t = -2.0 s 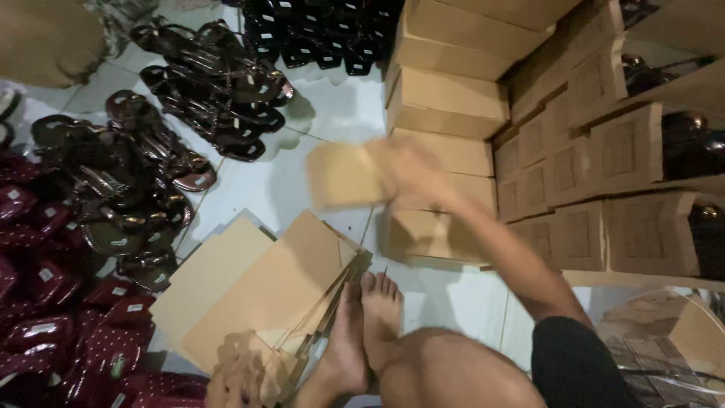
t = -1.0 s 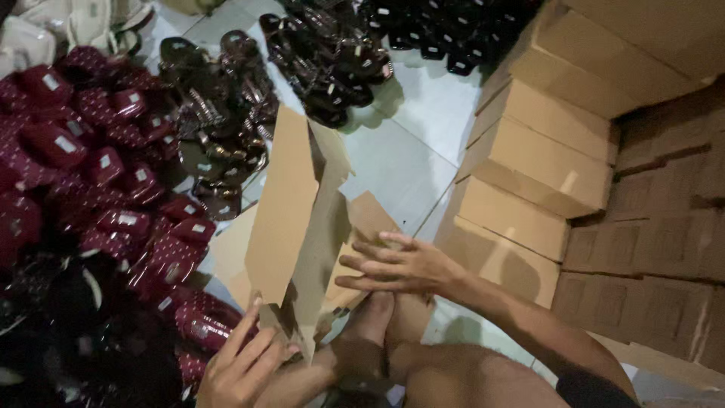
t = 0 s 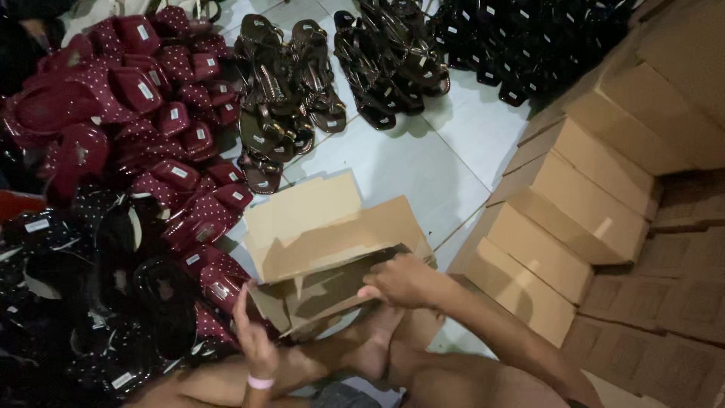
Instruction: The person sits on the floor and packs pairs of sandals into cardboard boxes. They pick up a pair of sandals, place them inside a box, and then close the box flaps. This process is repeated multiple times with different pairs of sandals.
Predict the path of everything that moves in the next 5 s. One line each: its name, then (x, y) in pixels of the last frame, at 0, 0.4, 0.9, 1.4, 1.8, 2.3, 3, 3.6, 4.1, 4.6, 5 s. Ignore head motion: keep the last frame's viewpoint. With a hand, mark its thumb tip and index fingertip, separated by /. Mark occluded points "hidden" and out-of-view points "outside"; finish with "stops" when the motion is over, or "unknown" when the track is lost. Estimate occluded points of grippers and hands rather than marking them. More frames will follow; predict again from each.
brown cardboard shoe box: (334, 272) (333, 287) (340, 263) (351, 257) (346, 261) (342, 264) (346, 262) (317, 238) (318, 243) stops
dark brown strappy sandal: (365, 74) (365, 74) (365, 74) (365, 74) (365, 74) (365, 74) (365, 74) (365, 74) (356, 44) (351, 53) (385, 100)
dark brown strappy sandal: (370, 69) (370, 69) (370, 69) (370, 69) (370, 69) (370, 69) (370, 69) (370, 69) (359, 47) (343, 61) (393, 99)
left hand: (260, 313)/(243, 281) (289, 309)/(251, 291) (310, 298)/(320, 273) (312, 296)/(325, 279) (309, 300)/(323, 281) (312, 300)/(324, 284) (319, 284)/(304, 276) (241, 219)/(241, 223) (208, 280)/(198, 275) (222, 307)/(210, 303) (335, 252)/(304, 212)
right hand: (363, 293)/(372, 284) (363, 289)/(364, 279) (367, 264)/(368, 252) (411, 247)/(414, 231) (389, 271)/(388, 235) (388, 273)/(383, 253) (382, 255)/(383, 223) (383, 252)/(377, 245) (357, 92)/(375, 50) (362, 55)/(369, 40) (418, 127)/(382, 125)

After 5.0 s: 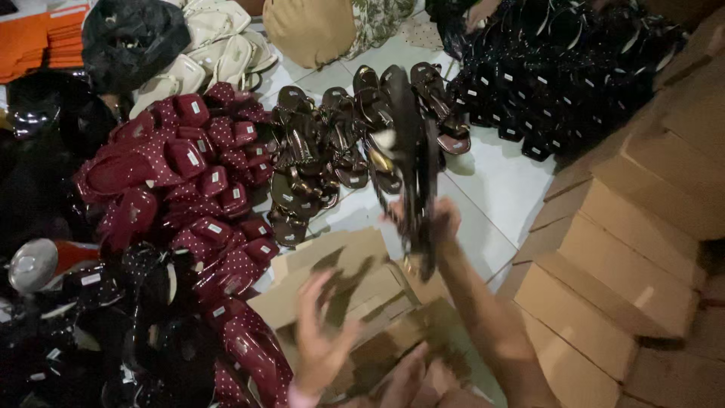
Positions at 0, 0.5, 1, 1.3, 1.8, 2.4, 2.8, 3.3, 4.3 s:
brown cardboard shoe box: (340, 312) (340, 312) (340, 312) (340, 312) (340, 312) (344, 311) (335, 317) (362, 317) (356, 307)
dark brown strappy sandal: (408, 176) (382, 308) (358, 330) (339, 339) (339, 339) hidden hidden hidden hidden
dark brown strappy sandal: (417, 170) (416, 270) (449, 269) (397, 308) (353, 312) (350, 316) (337, 329) stops
left hand: (355, 321)/(327, 279) (369, 346)/(373, 306) (353, 350)/(341, 304) (332, 321)/(354, 313) (317, 352)/(321, 307) (316, 360)/(311, 332) (287, 370)/(268, 341) (312, 368)/(294, 326) (329, 355)/(287, 317)
right hand: (440, 199)/(406, 195) (473, 252)/(446, 245) (515, 246)/(501, 239) (456, 266)/(450, 251) (413, 275)/(394, 274) (412, 301)/(392, 288) (413, 284)/(404, 260) (434, 326)/(425, 292) (410, 311)/(420, 275)

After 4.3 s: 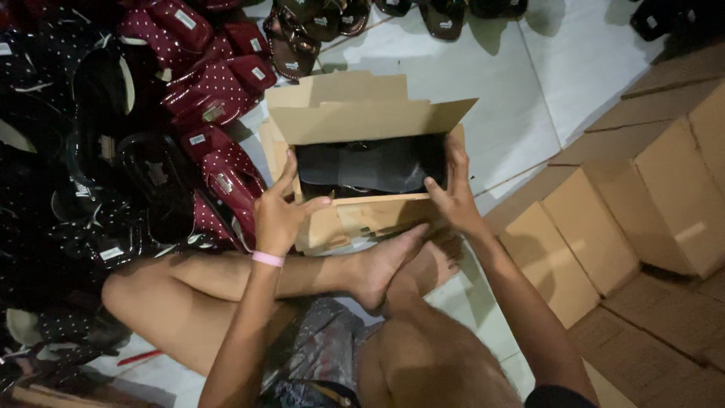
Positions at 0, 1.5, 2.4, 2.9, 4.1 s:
left hand: (329, 204)/(288, 154) (337, 206)/(345, 188) (335, 204)/(350, 189) (339, 199)/(339, 178) (344, 205)/(354, 175)
right hand: (425, 182)/(450, 145) (412, 196)/(380, 175) (417, 195)/(392, 175) (425, 195)/(402, 172) (420, 182)/(404, 169)

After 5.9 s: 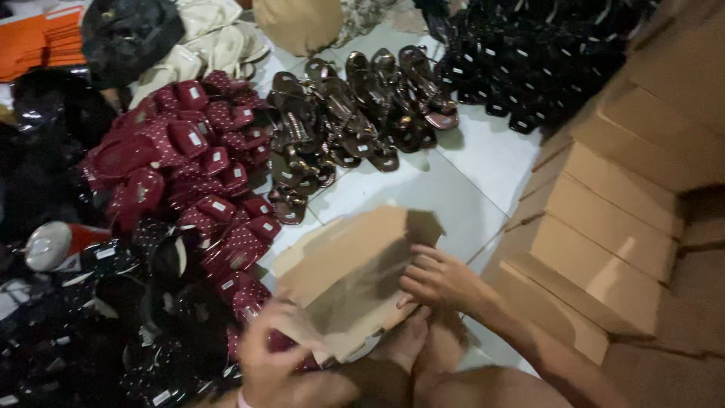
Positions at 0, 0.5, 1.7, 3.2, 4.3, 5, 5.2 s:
brown cardboard shoe box: (346, 283) (342, 287) (347, 285) (333, 277) (333, 283) (333, 283) (325, 275)
dark brown strappy sandal: (368, 130) (368, 130) (368, 130) (368, 130) (368, 130) (378, 159) (376, 142)
dark brown strappy sandal: (362, 119) (362, 119) (362, 119) (362, 119) (362, 119) (376, 146) (376, 134)
left hand: (315, 336)/(288, 312) (309, 311)/(303, 284) (321, 308)/(305, 299) (263, 275)/(268, 273) (255, 322)/(250, 320) (272, 326)/(260, 322) (296, 324)/(270, 313)
right hand: (401, 300)/(411, 283) (357, 280)/(366, 262) (400, 256)/(390, 239) (397, 230)/(397, 210) (383, 182)/(391, 166) (369, 159)/(395, 147) (372, 147)/(386, 152)

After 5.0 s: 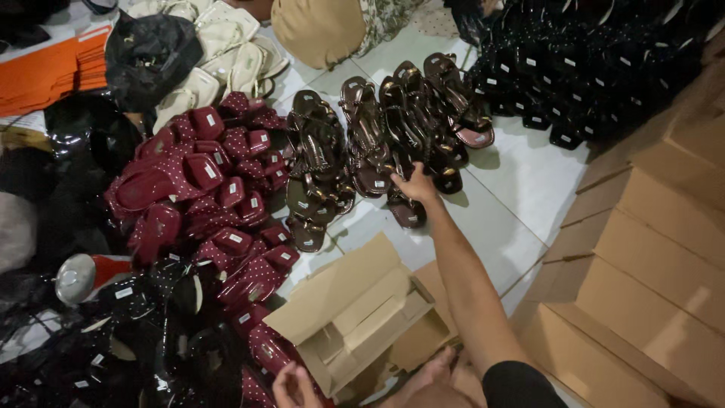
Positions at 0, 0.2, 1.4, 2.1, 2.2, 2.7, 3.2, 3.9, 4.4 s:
brown cardboard shoe box: (357, 317) (353, 311) (341, 350) (341, 350) (341, 350) (341, 350) (341, 350) (352, 330) (376, 334)
dark brown strappy sandal: (402, 181) (400, 163) (438, 261) (370, 326) (370, 323) (367, 312) (349, 317) hidden hidden
dark brown strappy sandal: (400, 168) (400, 155) (456, 233) (501, 279) (501, 279) (437, 309) (395, 315) (367, 341) (367, 341)
left hand: (301, 364)/(289, 359) (325, 362)/(298, 352) (393, 358)/(376, 328) (340, 348)/(327, 317) (340, 353)/(334, 319) (340, 343)/(333, 310) (378, 378)/(368, 325) (319, 370)/(310, 339) (338, 361)/(325, 352)
right hand: (392, 176)/(419, 160) (394, 164)/(409, 167) (453, 272)/(461, 232) (522, 277)/(509, 263) (522, 280)/(514, 263) (475, 283)/(460, 261) (413, 277)/(398, 253) (435, 294)/(427, 265) (444, 322)/(429, 283)

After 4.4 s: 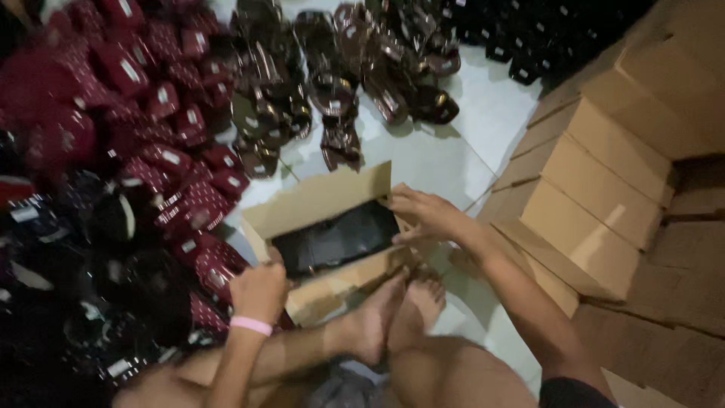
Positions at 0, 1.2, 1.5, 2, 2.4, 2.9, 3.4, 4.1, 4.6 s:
left hand: (291, 277)/(277, 269) (307, 284)/(271, 250) (306, 279)/(264, 254) (320, 293)/(321, 279) (319, 286)/(327, 272) (330, 299)/(331, 276) (316, 287)/(324, 275) (319, 295)/(325, 279) (310, 290)/(324, 277)
right hand: (398, 238)/(385, 201) (292, 215)/(260, 173) (297, 243)/(272, 203) (376, 262)/(341, 256) (375, 267)/(342, 257) (374, 265)/(342, 256) (397, 261)/(361, 254) (388, 259)/(364, 254) (351, 281)/(333, 244)

